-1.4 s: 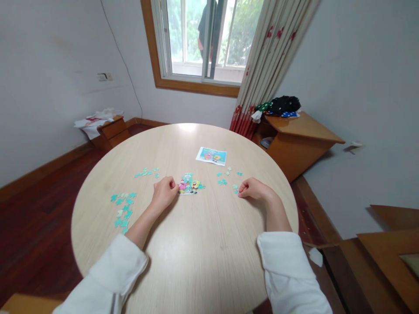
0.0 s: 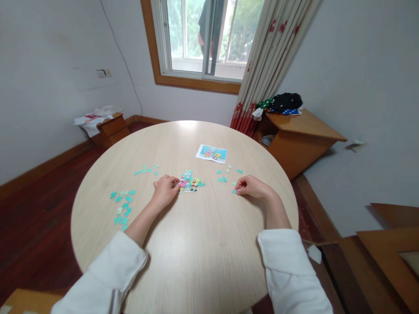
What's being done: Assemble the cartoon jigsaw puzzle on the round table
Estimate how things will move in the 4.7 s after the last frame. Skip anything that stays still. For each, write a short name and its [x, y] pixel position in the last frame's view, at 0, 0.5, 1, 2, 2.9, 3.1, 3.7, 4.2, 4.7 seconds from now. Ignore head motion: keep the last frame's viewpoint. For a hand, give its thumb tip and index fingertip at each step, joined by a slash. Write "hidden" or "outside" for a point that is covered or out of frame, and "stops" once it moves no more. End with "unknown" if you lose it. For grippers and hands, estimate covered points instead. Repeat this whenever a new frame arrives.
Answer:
partly assembled cartoon jigsaw puzzle: [190, 182] [190, 182] [190, 182] [196, 189] stops
pink and teal jigsaw piece: [237, 187] [235, 189] [222, 180] [202, 183] [190, 182] [187, 181] [185, 181] stops
left hand: [180, 184]/[180, 183] [179, 184]/[180, 184] [180, 185]/[183, 183] [188, 189]/[191, 192] [192, 185]/[192, 181] [191, 182]/[188, 179] [187, 179]/[184, 179] [187, 180]/[184, 177] [185, 179]/[184, 175]
right hand: [236, 195]/[237, 192] [236, 196]/[235, 192] [220, 182]/[223, 183] [201, 184]/[202, 183] [197, 185]/[194, 182] [198, 185]/[194, 183] [199, 185]/[196, 183] stops

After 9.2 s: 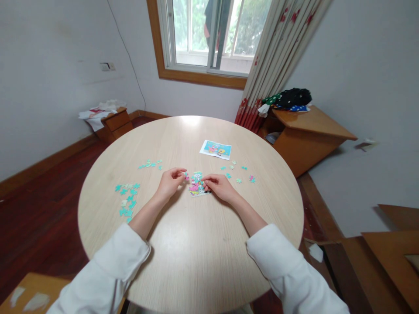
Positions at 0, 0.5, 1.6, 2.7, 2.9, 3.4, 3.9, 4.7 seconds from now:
pink and teal jigsaw piece: [187, 176] [187, 178] [191, 182] [191, 182] [191, 182] [191, 182] [191, 183] [192, 187]
left hand: [188, 176]/[187, 172] [188, 176]/[188, 172] [189, 183]/[193, 180] [189, 183]/[193, 181] [189, 183]/[193, 182] [188, 183]/[192, 181] [188, 184]/[192, 182] [188, 185]/[190, 186]

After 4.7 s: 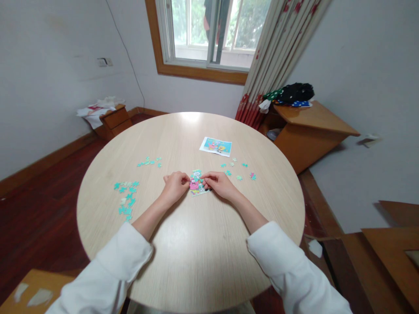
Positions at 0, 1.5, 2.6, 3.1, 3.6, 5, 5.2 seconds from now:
teal jigsaw piece with pink patch: [253, 174] [253, 174] [253, 174] [252, 175] [253, 175] [250, 164] [242, 161]
right hand: [202, 180]/[200, 180] [208, 177]/[205, 175] [259, 170]/[259, 170] [248, 175]/[251, 175] [248, 178]/[251, 175] [248, 161]/[251, 160] [239, 161]/[240, 160]

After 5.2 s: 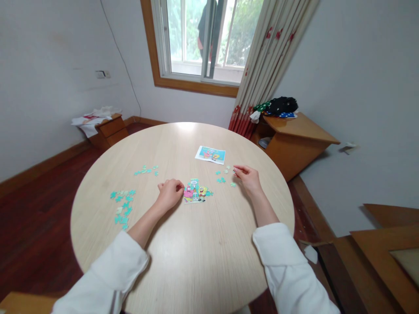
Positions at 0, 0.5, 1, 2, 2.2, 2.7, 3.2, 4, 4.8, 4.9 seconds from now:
teal jigsaw piece with pink patch: [234, 168] [207, 178] [195, 182] stops
left hand: [180, 189]/[184, 192] [188, 185]/[189, 185] [194, 186]/[193, 180] [188, 183]/[189, 183] [188, 183]/[190, 183] [188, 183]/[190, 183] [188, 183]/[190, 184] [188, 183]/[190, 184] [189, 183]/[190, 188] [190, 183]/[190, 189]
right hand: [232, 169]/[234, 167] [206, 173]/[210, 176] [197, 178]/[199, 179] [194, 182]/[195, 182] [194, 181]/[195, 182] [196, 180]/[197, 181] [194, 182]/[196, 182] stops

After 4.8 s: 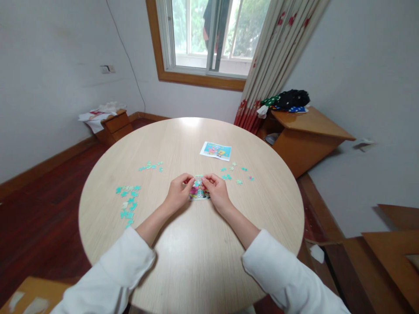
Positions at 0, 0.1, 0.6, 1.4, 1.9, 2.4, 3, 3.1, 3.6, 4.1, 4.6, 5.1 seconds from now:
left hand: [194, 180]/[195, 185] [195, 180]/[195, 186] [195, 176]/[189, 187] [196, 180]/[193, 187] [196, 180]/[193, 187] [197, 180]/[193, 187] [198, 180]/[195, 186] [198, 180]/[194, 186] [197, 180]/[192, 186] [190, 177]/[186, 183] stops

